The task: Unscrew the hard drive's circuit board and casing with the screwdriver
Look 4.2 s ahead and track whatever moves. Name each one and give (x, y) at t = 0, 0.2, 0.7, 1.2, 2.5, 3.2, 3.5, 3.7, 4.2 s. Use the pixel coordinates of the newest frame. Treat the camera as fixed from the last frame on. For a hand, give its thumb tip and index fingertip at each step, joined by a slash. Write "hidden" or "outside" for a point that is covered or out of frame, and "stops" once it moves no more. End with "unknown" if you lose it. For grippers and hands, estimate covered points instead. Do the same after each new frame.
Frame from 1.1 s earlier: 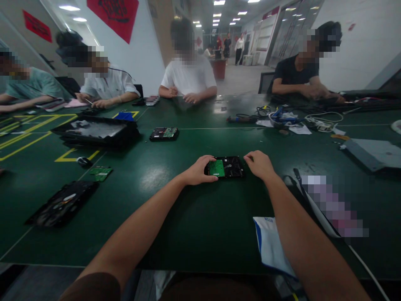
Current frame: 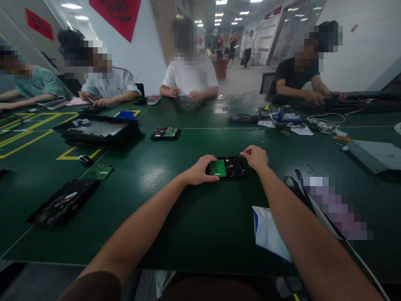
right hand: (242, 152)/(244, 153) (240, 151)/(245, 153) (249, 147)/(247, 150) (246, 152)/(247, 153) (245, 152)/(245, 153) (246, 151)/(247, 152) (249, 147)/(249, 151) stops

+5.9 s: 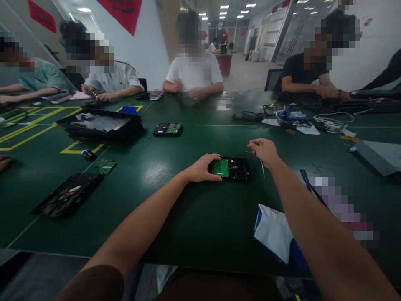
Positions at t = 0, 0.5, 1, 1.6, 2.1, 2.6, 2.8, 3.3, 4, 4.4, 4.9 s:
black and yellow screwdriver: (262, 162) (230, 154) hidden hidden hidden hidden hidden hidden (242, 140) (242, 139) (240, 142)
right hand: (249, 144)/(249, 143) (224, 157)/(221, 157) (228, 155)/(227, 156) (221, 161)/(220, 162) (220, 161)/(220, 162) (221, 161)/(221, 162) (222, 160)/(222, 161) (221, 160)/(221, 161) (237, 143)/(239, 131) (239, 139)/(246, 131) unknown

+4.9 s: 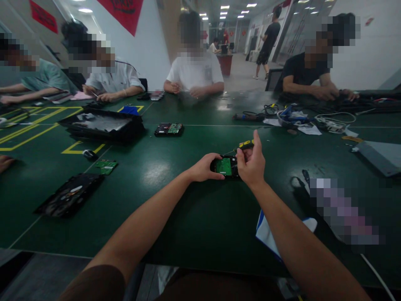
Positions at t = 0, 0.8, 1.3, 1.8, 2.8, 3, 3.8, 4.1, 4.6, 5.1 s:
black and yellow screwdriver: (243, 142) (239, 146) (236, 146) stops

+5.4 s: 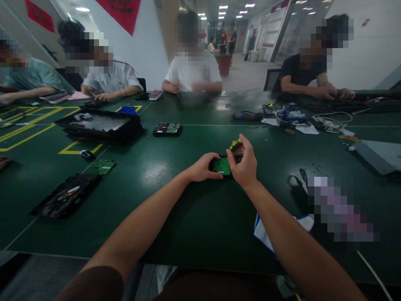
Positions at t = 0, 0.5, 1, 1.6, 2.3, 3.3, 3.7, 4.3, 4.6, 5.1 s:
black hard drive with green circuit board: (229, 166) (229, 166) (230, 166) (225, 168) (225, 174) stops
black and yellow screwdriver: (234, 147) (239, 146) (248, 159) (248, 163) (244, 170) (248, 164) (245, 160) (249, 144) (243, 139) (250, 144)
left hand: (222, 178)/(223, 158) (222, 178)/(222, 157) (221, 178)/(223, 157) (211, 168)/(213, 153) (220, 169)/(217, 156) stops
right hand: (230, 152)/(241, 134) (237, 151)/(250, 132) (241, 158)/(242, 154) (237, 165)/(242, 167) (232, 174)/(238, 174) (246, 145)/(244, 150) (248, 144)/(244, 148) (253, 128)/(253, 132) (239, 138)/(250, 126) (250, 141)/(264, 131)

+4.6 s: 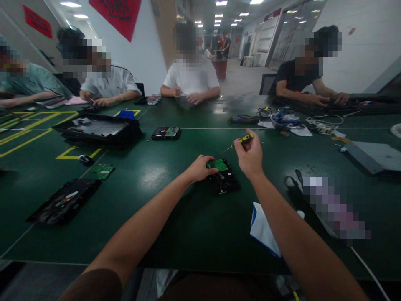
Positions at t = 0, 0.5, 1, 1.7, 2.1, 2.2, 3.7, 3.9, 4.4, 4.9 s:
black and yellow screwdriver: (241, 142) (247, 146) (254, 148) (261, 138) (252, 127) (245, 128) (238, 147) (236, 147) (236, 142) (234, 145)
right hand: (237, 141)/(246, 129) (247, 144)/(260, 135) (255, 146)/(266, 139) (265, 134)/(278, 127) (254, 120)/(261, 114) (239, 129)/(244, 122) (235, 148)/(233, 145) (234, 148)/(231, 146) (232, 142)/(231, 137) (235, 133)/(233, 138)

